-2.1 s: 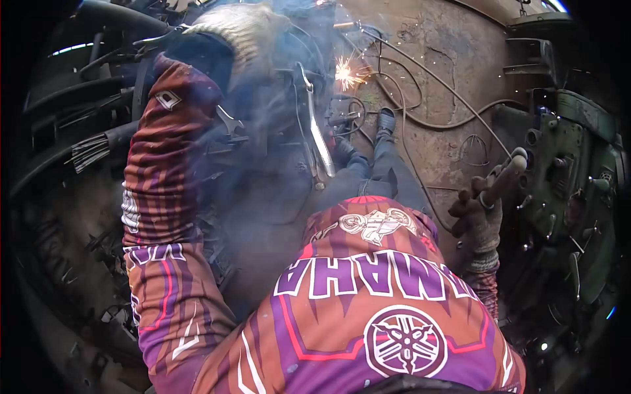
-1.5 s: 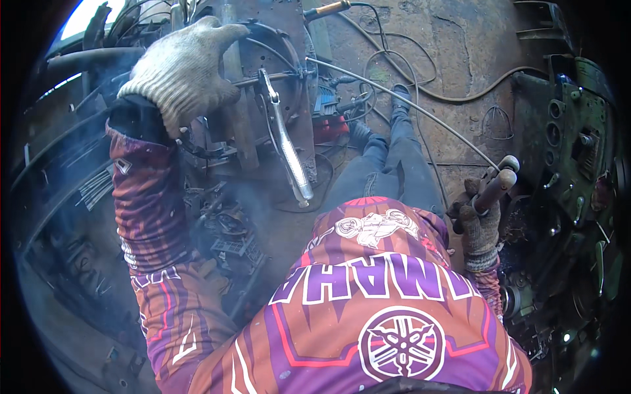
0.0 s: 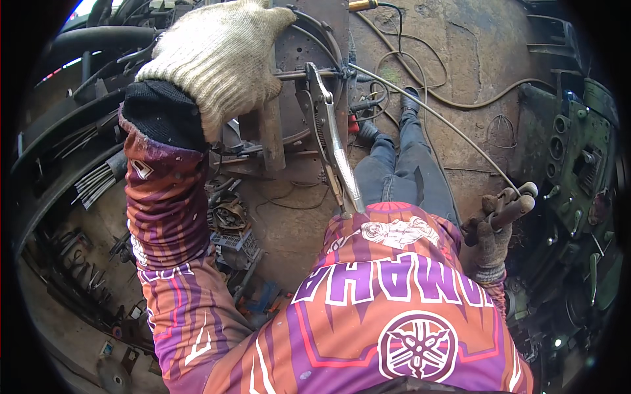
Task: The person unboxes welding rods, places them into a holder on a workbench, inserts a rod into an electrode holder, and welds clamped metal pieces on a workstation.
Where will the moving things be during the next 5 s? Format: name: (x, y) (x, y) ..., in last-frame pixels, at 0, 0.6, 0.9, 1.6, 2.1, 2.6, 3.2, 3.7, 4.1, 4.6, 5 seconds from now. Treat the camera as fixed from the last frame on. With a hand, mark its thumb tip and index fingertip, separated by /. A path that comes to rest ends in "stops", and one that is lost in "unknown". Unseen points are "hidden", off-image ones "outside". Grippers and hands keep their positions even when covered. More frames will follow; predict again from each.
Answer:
left hand: (266, 70)/(288, 12) (274, 69)/(295, 11) (274, 71)/(298, 12) (272, 71)/(295, 12) (267, 74)/(294, 12) (257, 56)/(273, 17) (267, 68)/(297, 5) (271, 70)/(300, 8) (266, 69)/(298, 6) (282, 53)/(308, 7) (288, 45)/(308, 11)

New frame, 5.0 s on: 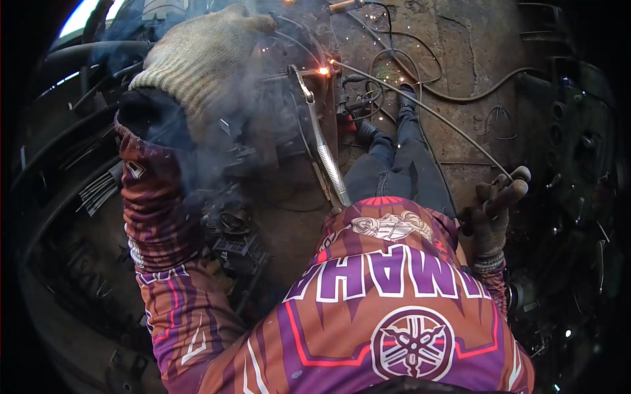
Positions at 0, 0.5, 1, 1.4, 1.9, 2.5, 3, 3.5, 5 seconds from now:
welding electrode holder: (505, 198) (504, 198) (504, 198) (504, 198) (502, 195) (523, 194) (531, 176) (536, 144) (545, 83)
welding rod: (429, 109) (427, 115) (429, 115) (429, 115) (423, 117) (460, 90) (483, 66) (480, 28) hidden
left hand: (264, 53)/(280, 20) (261, 58)/(280, 14) (253, 73)/(278, 11) (255, 74)/(275, 11) (239, 68)/(258, 21) (252, 70)/(276, 14) (268, 69)/(282, 15) (258, 103)/(266, 51) (223, 171)/(229, 133)
right hand: (474, 211)/(479, 187) (475, 212)/(479, 188) (475, 215)/(480, 189) (475, 214)/(481, 189) (475, 207)/(482, 180) (490, 204)/(495, 182) (497, 186)/(503, 167) (508, 153)/(512, 135) (533, 87)/(519, 54)

